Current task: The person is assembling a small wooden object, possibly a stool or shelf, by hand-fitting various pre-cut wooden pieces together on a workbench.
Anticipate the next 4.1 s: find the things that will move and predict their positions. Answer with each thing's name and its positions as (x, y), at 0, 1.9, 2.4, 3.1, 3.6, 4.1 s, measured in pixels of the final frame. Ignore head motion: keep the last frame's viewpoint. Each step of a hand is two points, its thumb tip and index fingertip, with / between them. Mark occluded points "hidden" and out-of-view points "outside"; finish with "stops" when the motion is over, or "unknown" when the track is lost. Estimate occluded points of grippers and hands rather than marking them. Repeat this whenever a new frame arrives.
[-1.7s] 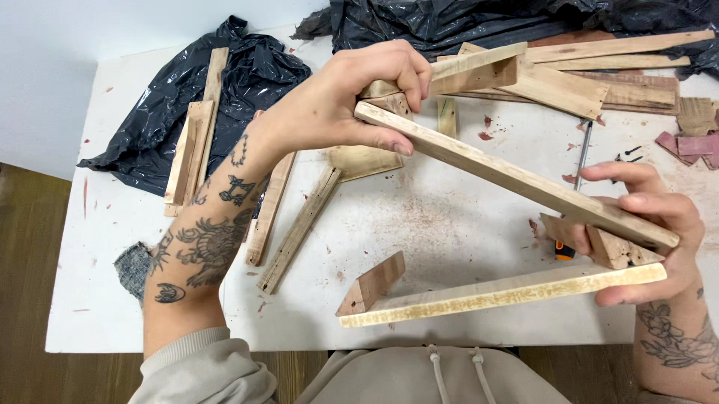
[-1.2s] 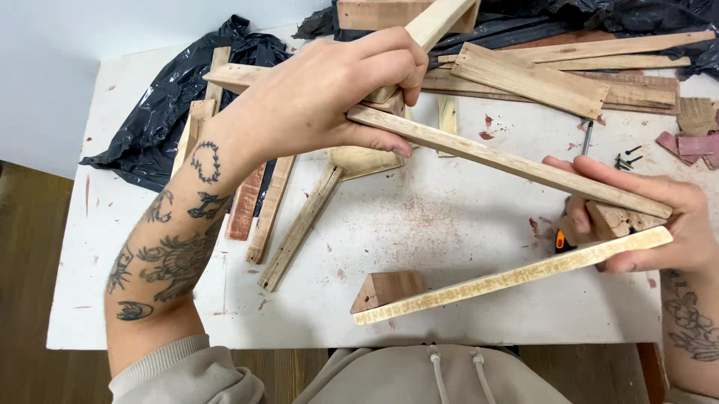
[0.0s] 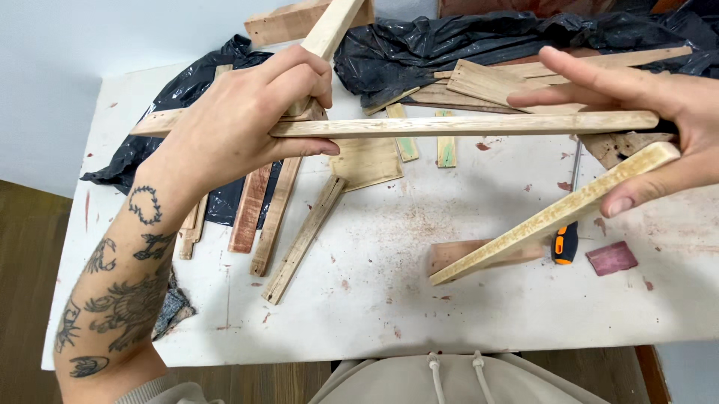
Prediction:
long wooden slat with a cracked end: (466, 125) (454, 83) (429, 145) (431, 126) (425, 75) (202, 53)
yellow-edged wooden rail with two triangular legs: (550, 215) (633, 140) (537, 182) (582, 160) (560, 155) (530, 234)
pale wooden rail with two triangular legs: (328, 34) (151, 63) (217, 60) (138, 89) (321, 126) (323, 68)
left hand: (337, 148)/(314, 106) (341, 152)/(307, 133) (357, 172)/(340, 154) (329, 164)/(324, 145) (316, 138)/(319, 124) (230, 117)/(235, 92)
right hand: (611, 211)/(541, 52) (663, 109)/(674, 67) (498, 181)/(474, 128) (567, 145)/(497, 59) (624, 143)/outside (674, 253)/(633, 119)

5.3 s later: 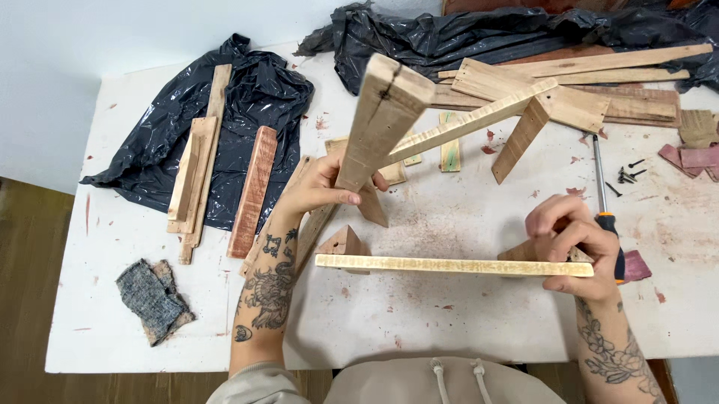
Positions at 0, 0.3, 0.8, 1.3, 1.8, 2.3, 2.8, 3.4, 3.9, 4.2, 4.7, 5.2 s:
long wooden slat with a cracked end: (376, 123) (455, 213) (451, 222) (451, 225) (442, 223) (444, 229) (449, 227) (451, 228) (459, 225) (510, 202) (624, 178) (568, 196)
yellow-edged wooden rail with two triangular legs: (453, 266) (452, 264) (426, 280) (419, 288) (417, 308) (432, 337) (447, 336) (457, 342) (464, 344) (477, 354) (464, 357) (452, 356)
pale wooden rail with two triangular legs: (466, 123) (460, 124) (458, 118) (459, 116) (459, 119) (466, 127) (464, 124) (460, 119) (457, 115) (461, 119) (439, 135) (449, 147)
left hand: (360, 200)/(364, 175) (361, 200)/(352, 189) (367, 199)/(380, 183) (369, 197)/(379, 188) (358, 198)/(377, 188) (359, 211)/(380, 183) (360, 211)/(357, 209) (358, 213)/(372, 204) (367, 216)/(372, 190) (367, 215)/(381, 181) (354, 192)/(362, 190) (359, 195)/(366, 199)
right hand: (544, 282)/(551, 264) (521, 283)/(545, 237) (501, 304)/(542, 212) (493, 323)/(555, 237) (516, 327)/(521, 242) (541, 330)/(522, 274) (554, 310)/(542, 277) (564, 307)/(548, 275) (561, 315)/(557, 260) (584, 348)/(617, 284) (581, 285)/(595, 306) (569, 290)/(572, 311)

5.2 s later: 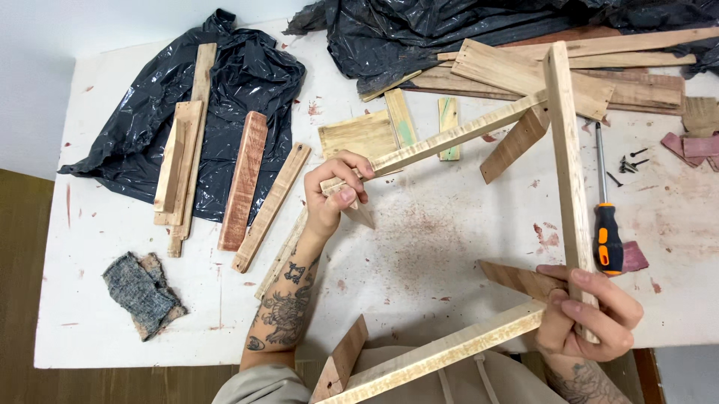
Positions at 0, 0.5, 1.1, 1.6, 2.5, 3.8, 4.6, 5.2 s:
long wooden slat with a cracked end: (572, 189) (644, 138) (654, 122) (655, 128) (647, 131) (549, 134) (417, 222) (405, 229)
yellow-edged wooden rail with two triangular legs: (449, 351) (482, 297) (490, 278) (493, 280) (493, 282) (495, 274) stops
pale wooden rail with two triangular legs: (449, 137) (456, 139) (464, 131) (469, 126) (461, 131) (459, 89) (447, 82) (453, 84)
left hand: (354, 188)/(361, 191) (337, 182)/(359, 196) (344, 180)/(370, 194) (363, 185)/(376, 187) (375, 199)/(359, 190) (341, 132)/(376, 136) (314, 138)/(357, 109) (333, 135)/(373, 123)
right hand: (569, 285)/(571, 307) (629, 239)/(641, 258) (633, 223)/(647, 232) (631, 225)/(644, 233) (632, 230)/(643, 235) (533, 261)/(514, 262) (473, 305)/(467, 310) (450, 333)/(436, 327)

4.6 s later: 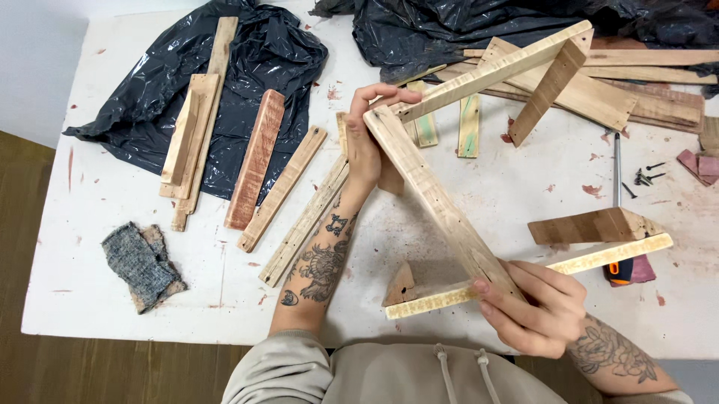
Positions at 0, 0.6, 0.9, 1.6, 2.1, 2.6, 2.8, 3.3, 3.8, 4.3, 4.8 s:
long wooden slat with a cracked end: (446, 213) (434, 219) (421, 218) (419, 230) (413, 212) (409, 184) (404, 175) (409, 180) (406, 179) (407, 184) (412, 187)
yellow-edged wooden rail with two triangular legs: (528, 273) (528, 273) (528, 273) (533, 267) (535, 245) (572, 226) (571, 228) (580, 246) (580, 256) (579, 265) (576, 261)
pale wooden rail with two triangular legs: (492, 73) (499, 75) (500, 75) (510, 79) (502, 67) (490, 42) (487, 40) (494, 42) (491, 41) (488, 40) (504, 48)
left hand: (348, 119)/(392, 94) (370, 116)/(408, 110) (372, 112)/(406, 104) (428, 142)/(401, 111) (410, 109)/(399, 92) (402, 79)/(393, 64) (402, 74)/(395, 58) (408, 80)/(396, 61) (407, 77)/(394, 58) (405, 79)/(392, 63) (410, 83)/(397, 64)
right hand: (495, 302)/(489, 306) (473, 326)/(458, 320) (453, 333)/(442, 318) (429, 323)/(422, 316) (456, 252)/(421, 277) (446, 258)/(425, 253) (433, 265)/(424, 264) (431, 321)/(431, 273) (426, 298)/(424, 269) (408, 302)/(421, 271) (416, 299)/(431, 274)

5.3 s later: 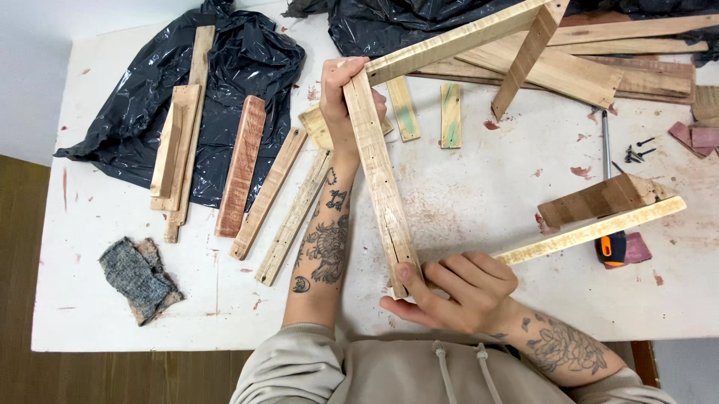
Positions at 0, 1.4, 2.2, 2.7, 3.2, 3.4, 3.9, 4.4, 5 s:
long wooden slat with a cracked end: (382, 185) (382, 194) (381, 204) (381, 203) (380, 205) (381, 204) stops
left hand: (371, 91)/(362, 62) (384, 83)/(365, 73) (370, 79)/(360, 86) (374, 77)/(362, 86) (373, 80)/(360, 89) (375, 79)/(359, 86) (380, 74)/(367, 83) (379, 77)/(365, 86) (384, 79)/(367, 84)
right hand: (382, 301)/(405, 271) (383, 309)/(406, 279) (384, 310)/(405, 286) (384, 311)/(406, 285) (387, 310)/(405, 286) (387, 306)/(406, 286) (388, 303)/(407, 283) (390, 305)/(408, 287) (384, 293)/(389, 263)

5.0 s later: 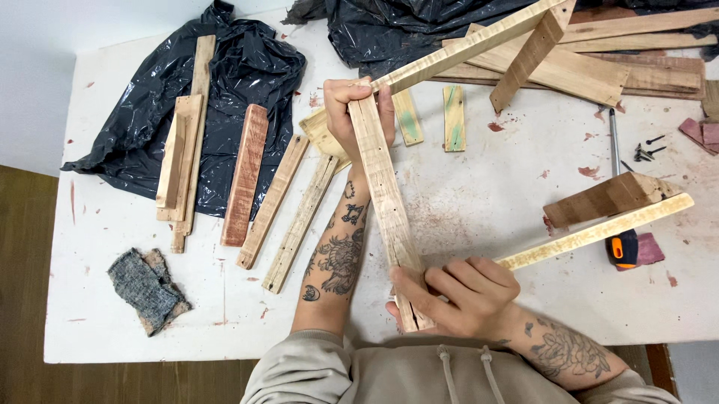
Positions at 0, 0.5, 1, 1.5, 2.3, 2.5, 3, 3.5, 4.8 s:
long wooden slat with a cracked end: (390, 213) (391, 211) (392, 210) (391, 209) (390, 207) (389, 204) (468, 175) (557, 136) (586, 152)
yellow-edged wooden rail with two triangular legs: (546, 249) (543, 243) (543, 245) (545, 248) (543, 233) (543, 233) (534, 225) (528, 220) (541, 255)
pale wooden rail with two triangular legs: (470, 44) (474, 42) (474, 41) (473, 39) (473, 41) (475, 45) (476, 44) (476, 46) (475, 73)
left hand: (384, 87)/(367, 93) (386, 85)/(370, 90) (385, 85)/(370, 88) (391, 85)/(365, 78) (383, 97)/(357, 78) (385, 99)/(338, 66) (386, 100)/(367, 83) (382, 101)/(365, 91) (377, 115)/(363, 101)
right hand: (390, 305)/(394, 273) (383, 332)/(381, 254) (389, 324)/(384, 254) (392, 328)/(386, 258) (393, 301)/(390, 269) (396, 278)/(397, 277) (472, 259)/(461, 252) (544, 211)/(536, 204) (547, 263)/(564, 243)

